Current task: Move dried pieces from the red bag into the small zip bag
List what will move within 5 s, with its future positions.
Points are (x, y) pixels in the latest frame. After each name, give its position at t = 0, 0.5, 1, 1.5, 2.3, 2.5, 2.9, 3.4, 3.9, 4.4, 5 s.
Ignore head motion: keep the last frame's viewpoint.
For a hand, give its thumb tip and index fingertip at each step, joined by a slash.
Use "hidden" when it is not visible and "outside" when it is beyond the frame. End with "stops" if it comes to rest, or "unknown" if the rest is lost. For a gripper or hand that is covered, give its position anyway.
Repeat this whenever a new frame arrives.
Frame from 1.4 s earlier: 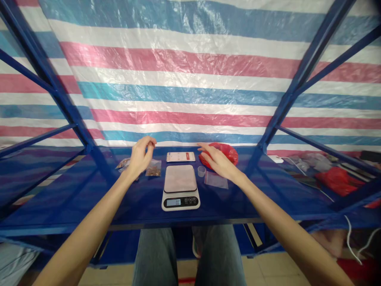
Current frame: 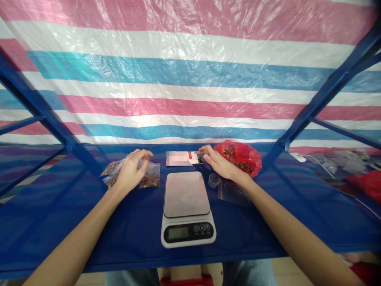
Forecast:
left hand: (147, 157)/(153, 158) (148, 157)/(154, 158) (147, 156)/(153, 157) (147, 157)/(153, 158) (147, 157)/(153, 157) (147, 157)/(153, 157) (145, 156)/(152, 156) (145, 156)/(151, 156) (144, 156)/(151, 155) (146, 156)/(152, 156) (140, 162)/(150, 158)
right hand: (203, 155)/(200, 154) (197, 152)/(195, 159) (205, 149)/(200, 153) (205, 152)/(206, 156) (205, 152)/(205, 156) (205, 151)/(206, 155) (188, 144)/(187, 149) (170, 145)/(171, 150) (195, 142)/(191, 147) (204, 149)/(202, 154) (205, 151)/(205, 156)

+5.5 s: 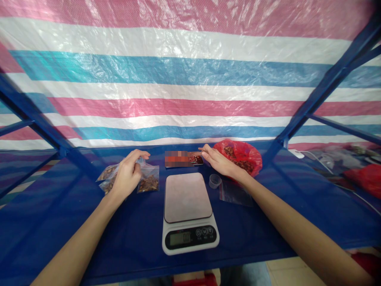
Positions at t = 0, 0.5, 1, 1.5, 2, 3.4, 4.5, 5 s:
left hand: (137, 166)/(149, 158) (138, 165)/(147, 159) (136, 167)/(148, 158) (152, 157)/(162, 154) (157, 159)/(165, 160) (174, 169)/(177, 153) (179, 169)/(179, 155) (176, 168)/(176, 149)
right hand: (201, 153)/(203, 156) (205, 151)/(204, 155) (221, 139)/(217, 144) (230, 157)/(225, 156) (229, 163)/(224, 164) (232, 159)/(228, 160) stops

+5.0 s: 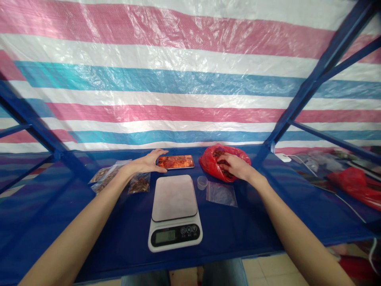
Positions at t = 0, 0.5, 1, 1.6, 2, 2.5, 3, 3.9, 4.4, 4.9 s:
red plastic bag: (224, 162) (214, 164) stops
handful of brown dried pieces: hidden hidden hidden hidden (229, 148) (223, 155) (203, 176) (201, 181) stops
left hand: (167, 170)/(169, 153) (148, 163)/(152, 164) (145, 161)/(149, 162) (148, 163)/(152, 166) stops
right hand: (221, 164)/(217, 164) (227, 160)/(221, 162) (221, 154)/(217, 154) (218, 157)/(210, 153) (223, 146)/(218, 148) (220, 154)/(215, 156) (202, 173)/(201, 175) (202, 181)/(198, 184) (202, 179)/(195, 183) (207, 171)/(201, 172)

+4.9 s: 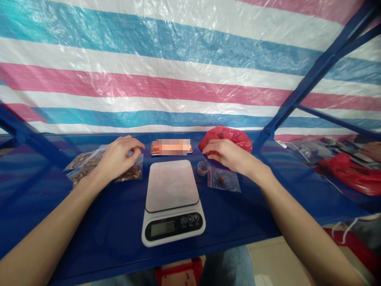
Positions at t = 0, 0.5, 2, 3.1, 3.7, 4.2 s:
single brown dried piece: (221, 180) (221, 180) (223, 176) (221, 177) (225, 176) (212, 161)
right hand: (208, 156)/(202, 157) (204, 160)/(203, 159) (224, 186)/(229, 182) (218, 145)/(216, 147) (225, 173)/(226, 170) (212, 165)/(215, 167)

